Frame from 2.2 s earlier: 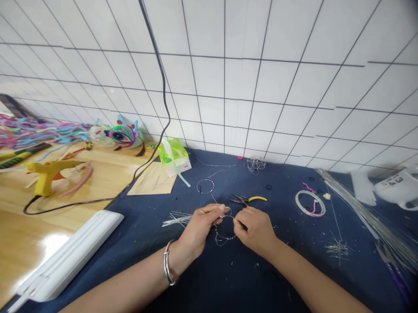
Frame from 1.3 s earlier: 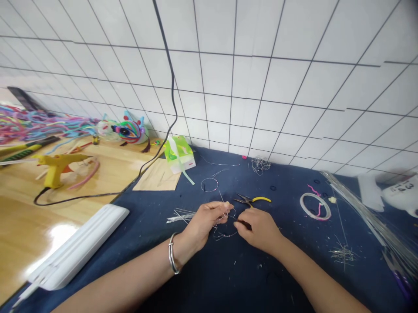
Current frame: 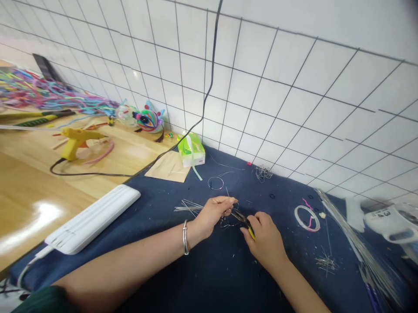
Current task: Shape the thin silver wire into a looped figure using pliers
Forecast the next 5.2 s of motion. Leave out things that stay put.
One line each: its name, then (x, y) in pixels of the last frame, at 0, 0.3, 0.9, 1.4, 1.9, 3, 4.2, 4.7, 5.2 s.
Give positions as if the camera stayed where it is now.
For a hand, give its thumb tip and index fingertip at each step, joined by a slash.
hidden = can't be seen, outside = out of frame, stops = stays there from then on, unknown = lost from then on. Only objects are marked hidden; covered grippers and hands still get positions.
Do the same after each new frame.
yellow-handled needle-nose pliers: (246, 223) (248, 224) (251, 224) stops
left hand: (234, 200)/(238, 202) (235, 200)/(238, 202) (239, 204)/(239, 203) (239, 205)/(239, 207) (240, 206)/(240, 207) (240, 208)/(241, 207) (239, 208)/(241, 206) (241, 210)/(240, 206) (240, 213)/(238, 211)

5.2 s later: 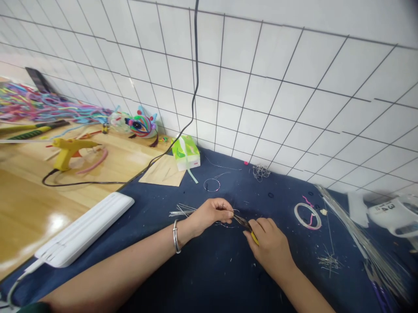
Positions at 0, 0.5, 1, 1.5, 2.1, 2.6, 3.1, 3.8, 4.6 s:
yellow-handled needle-nose pliers: (248, 228) (245, 226) (260, 210) (250, 207) (251, 207) (256, 206) (255, 207) (252, 231) (251, 228)
looped thin silver wire figure: (229, 218) (227, 219) (229, 232) (231, 238) (232, 237) (233, 234) (235, 233) (233, 229) (233, 229)
left hand: (234, 215)/(233, 213) (232, 211)/(231, 211) (234, 223)/(235, 221) (238, 229)/(240, 230) (238, 226)/(239, 231) (236, 223)/(239, 226) (237, 225)/(238, 227) (236, 218)/(236, 222) (236, 217)/(237, 222)
right hand: (251, 231)/(249, 223) (250, 234)/(249, 223) (252, 219)/(252, 215) (243, 215)/(243, 217) (244, 217)/(244, 218) (248, 212)/(247, 212) (248, 210)/(247, 212) (255, 237)/(252, 223) (256, 235)/(254, 221)

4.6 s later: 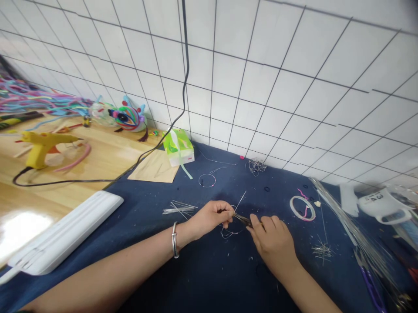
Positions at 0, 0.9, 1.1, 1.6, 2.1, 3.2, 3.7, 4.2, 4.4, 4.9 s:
right hand: (253, 229)/(251, 216) (253, 229)/(252, 220) (253, 228)/(254, 220) (255, 227)/(254, 218) (257, 228)/(255, 216) (258, 229)/(255, 217) (256, 230)/(254, 219) (253, 232)/(253, 219) (255, 230)/(254, 219) (251, 234)/(249, 229)

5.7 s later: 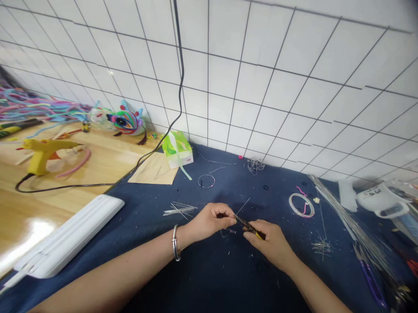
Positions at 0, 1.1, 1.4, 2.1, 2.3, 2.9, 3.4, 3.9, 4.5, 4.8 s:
yellow-handled needle-nose pliers: (249, 227) (252, 226) (252, 222) (247, 217) (246, 216) (243, 216) (243, 217) (246, 217) stops
looped thin silver wire figure: (231, 226) (234, 227) (232, 220) (232, 219) (231, 217) (229, 218) (229, 218) (232, 216) (234, 216) (236, 218)
left hand: (236, 221)/(234, 222) (236, 218)/(237, 223) (232, 208)/(234, 212) (232, 209)/(235, 214) (231, 207)/(234, 215) (228, 207)/(231, 215) (227, 205)/(231, 212) (229, 208)/(234, 213) (231, 211)/(239, 206) (234, 213)/(235, 207)
right hand: (248, 233)/(248, 237) (252, 230)/(250, 226) (254, 226)/(253, 215) (253, 224)/(251, 210) (254, 223)/(250, 209) (249, 224)/(247, 210) (249, 224)/(248, 210) (257, 224)/(250, 209) stops

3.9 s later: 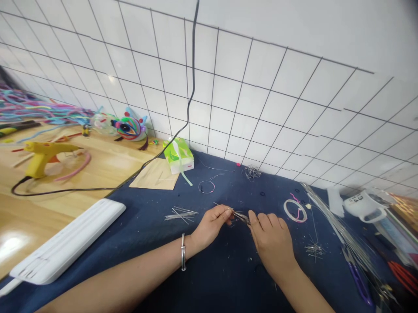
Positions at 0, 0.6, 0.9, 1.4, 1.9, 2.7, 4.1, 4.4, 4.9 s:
yellow-handled needle-nose pliers: (246, 220) (248, 219) (248, 220) (246, 221) (249, 231) (248, 233) (246, 234) (245, 234) (243, 232)
left hand: (231, 211)/(235, 216) (233, 214)/(240, 210) (235, 215)/(236, 210) (233, 212)/(235, 214) (230, 211)/(233, 209) (234, 216)/(237, 215) stops
right hand: (256, 226)/(250, 212) (259, 226)/(251, 212) (259, 226)/(251, 213) (255, 226)/(250, 214) (246, 236)/(248, 230) (244, 238)/(246, 231) (244, 240)/(242, 243) (243, 239)/(241, 244) (243, 239)/(240, 248)

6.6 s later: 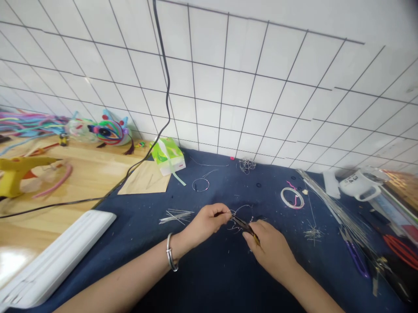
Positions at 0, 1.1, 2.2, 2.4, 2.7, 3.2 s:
yellow-handled needle-nose pliers: (247, 228) (249, 226) (254, 235) (253, 236) stops
looped thin silver wire figure: (242, 217) (244, 215) (248, 217) (248, 218) (249, 220) (250, 223)
left hand: (231, 215)/(231, 221) (232, 216)/(234, 218) (234, 223)/(236, 226) (235, 223)/(238, 223) (237, 224)/(240, 225) (238, 226)/(240, 226)
right hand: (249, 234)/(251, 238) (251, 232)/(251, 232) (255, 240)/(255, 238) (254, 241)/(255, 240) (255, 241)/(256, 240) (252, 243)/(251, 246)

